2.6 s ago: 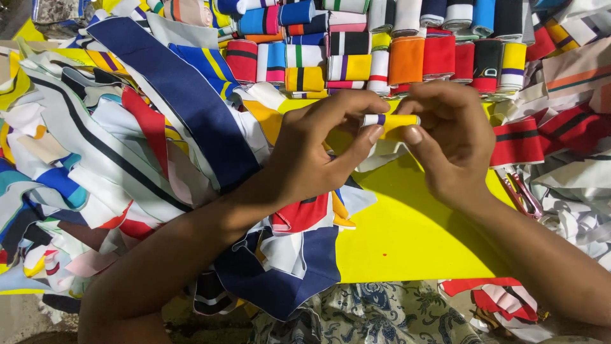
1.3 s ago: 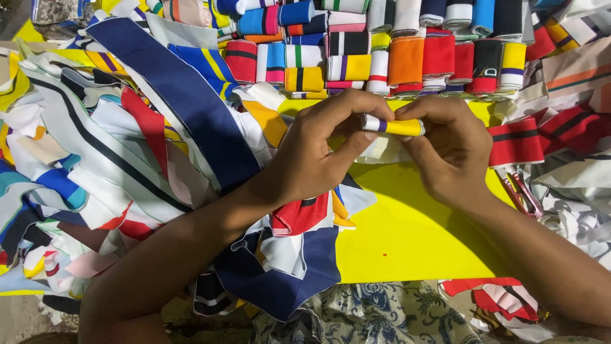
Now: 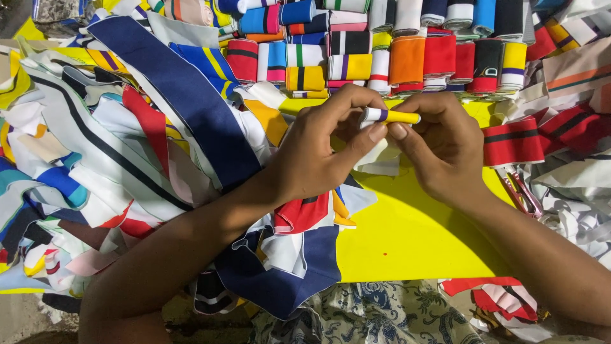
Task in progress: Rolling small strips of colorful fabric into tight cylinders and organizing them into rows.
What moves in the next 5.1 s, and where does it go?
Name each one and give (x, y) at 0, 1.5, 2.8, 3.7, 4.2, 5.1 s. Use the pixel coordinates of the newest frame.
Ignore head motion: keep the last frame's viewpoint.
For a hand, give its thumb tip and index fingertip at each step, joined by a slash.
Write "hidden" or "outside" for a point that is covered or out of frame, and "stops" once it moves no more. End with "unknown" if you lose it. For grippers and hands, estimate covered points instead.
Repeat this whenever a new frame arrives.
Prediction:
yellow fabric strip with purple and white stripes: (391, 117) (388, 123) (389, 118) (388, 120) (389, 118) (381, 123)
left hand: (380, 134)/(382, 113) (368, 124)/(382, 115) (373, 130)/(376, 112) (348, 124)/(372, 89) (378, 129)/(374, 113) (380, 138)/(375, 96)
right hand: (394, 131)/(404, 113) (405, 132)/(401, 116) (393, 132)/(401, 108) (407, 144)/(402, 112) (395, 130)/(399, 92) (390, 132)/(386, 114)

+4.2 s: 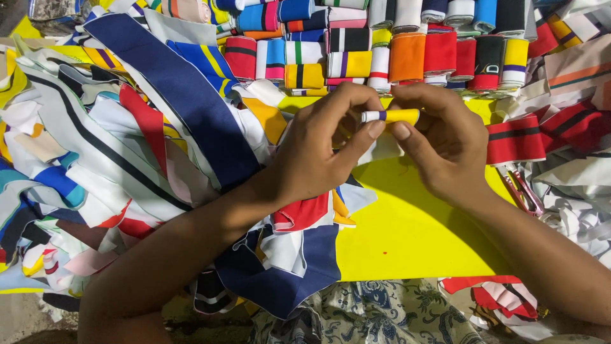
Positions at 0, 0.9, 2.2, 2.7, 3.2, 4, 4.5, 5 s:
left hand: (379, 129)/(376, 112) (382, 137)/(377, 95) (364, 138)/(379, 107) (372, 130)/(379, 103) (379, 130)/(380, 111) (378, 130)/(381, 108) (380, 129)/(383, 106) (374, 129)/(381, 106)
right hand: (397, 129)/(400, 91) (391, 131)/(387, 113) (403, 136)/(397, 114) (404, 129)/(397, 111) (396, 129)/(404, 107) stops

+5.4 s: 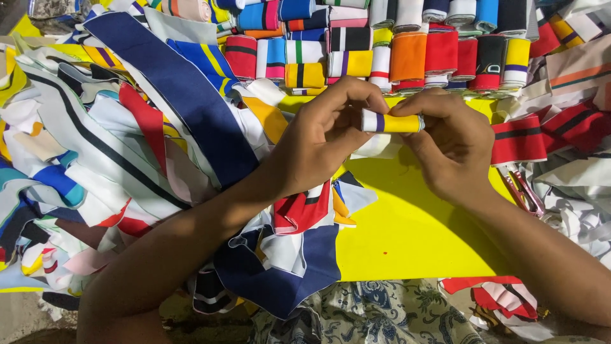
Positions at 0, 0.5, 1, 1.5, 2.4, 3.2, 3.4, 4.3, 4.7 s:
yellow fabric strip with purple and white stripes: (391, 122) (389, 127) (388, 115) (388, 112) (390, 117) (384, 110) (385, 113) (382, 116) (387, 111)
left hand: (366, 140)/(381, 111) (360, 121)/(380, 114) (377, 134)/(382, 98) (378, 122)/(378, 104) (371, 141)/(382, 110) (378, 124)/(376, 108) (377, 128)/(378, 104) (373, 129)/(375, 98) (377, 127)/(377, 108)
right hand: (407, 135)/(406, 112) (422, 132)/(399, 113) (397, 126)/(400, 103) (392, 128)/(399, 105) (405, 137)/(402, 106) (390, 125)/(394, 103) (391, 125)/(396, 103) (393, 129)/(392, 107) (396, 123)/(405, 95)

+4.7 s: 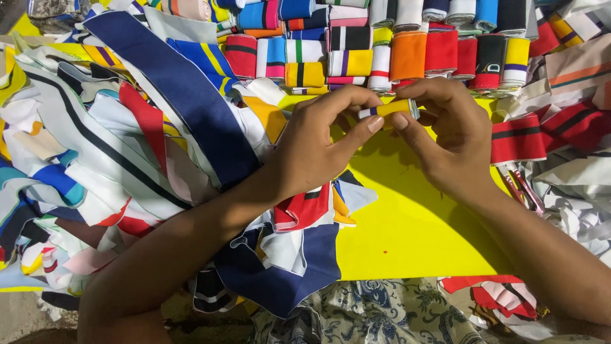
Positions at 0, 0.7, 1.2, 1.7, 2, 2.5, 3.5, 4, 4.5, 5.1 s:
yellow fabric strip with purple and white stripes: (388, 110) (391, 114) (391, 114) (392, 115) (392, 115) (389, 138) (339, 65) (291, 46) stops
left hand: (377, 126)/(378, 106) (381, 135)/(380, 119) (385, 137)/(379, 122) (385, 143)/(380, 125) (383, 143)/(378, 127) (375, 163)/(402, 101) (277, 72)/(270, 62) (270, 59)/(268, 41) (284, 77)/(286, 49) (281, 61)/(283, 45)
right hand: (396, 122)/(406, 94) (404, 117)/(415, 93) (399, 120)/(409, 96) (401, 121)/(412, 95) (400, 122)/(411, 93) (396, 133)/(408, 81) (355, 44)/(349, 47) (316, 56)/(301, 40) (314, 57)/(304, 42) (324, 124)/(324, 102)

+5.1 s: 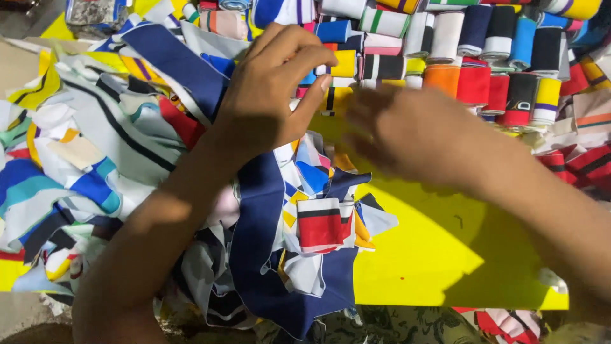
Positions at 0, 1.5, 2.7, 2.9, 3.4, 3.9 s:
navy fabric strip with pale grey back: (208, 94) (410, 178) (415, 204) (396, 206) (450, 175) (497, 228)
folded red fabric with black and white stripes: (322, 225) (357, 241) (371, 245) stops
left hand: (325, 77)/(331, 63) (354, 219)/(368, 203) (452, 127)/(447, 107) (456, 145)/(449, 128) (412, 210)/(378, 213) (463, 281)/(409, 280)
right hand: (357, 139)/(357, 118) (516, 108)/(524, 95) (450, 182)/(440, 172) (421, 199)/(415, 197) (518, 139)/(510, 128) (450, 155)/(425, 136)

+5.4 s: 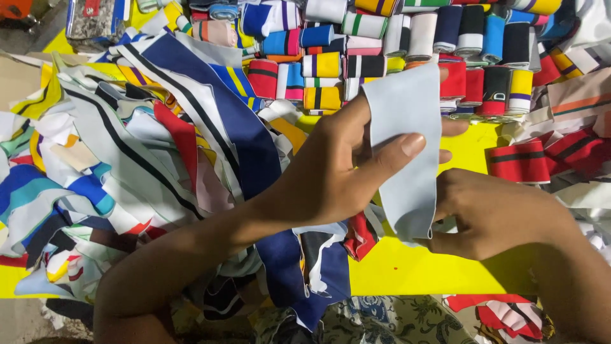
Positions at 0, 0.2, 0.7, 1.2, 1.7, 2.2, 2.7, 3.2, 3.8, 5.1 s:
navy fabric strip with pale grey back: (409, 167) (410, 164) (409, 156) (414, 154) (418, 142) (395, 162) (395, 158) (400, 168) (410, 146) (421, 143)
left hand: (410, 152)/(419, 114) (413, 154)/(429, 134) (420, 163)/(443, 135) (416, 168)/(428, 157) (421, 165)/(431, 139) (411, 154)/(424, 127) (399, 127)/(413, 113) (409, 138)/(432, 129) (404, 149)/(418, 124) (410, 142)/(418, 124)
right hand: (443, 244)/(431, 244) (424, 239)/(442, 218) (406, 225)/(393, 220) (399, 198)/(402, 202) (404, 218)/(417, 186) (395, 215)/(410, 196) (398, 190)/(395, 189) (415, 152)/(428, 125) (433, 145)/(440, 133) (457, 152)/(444, 134)

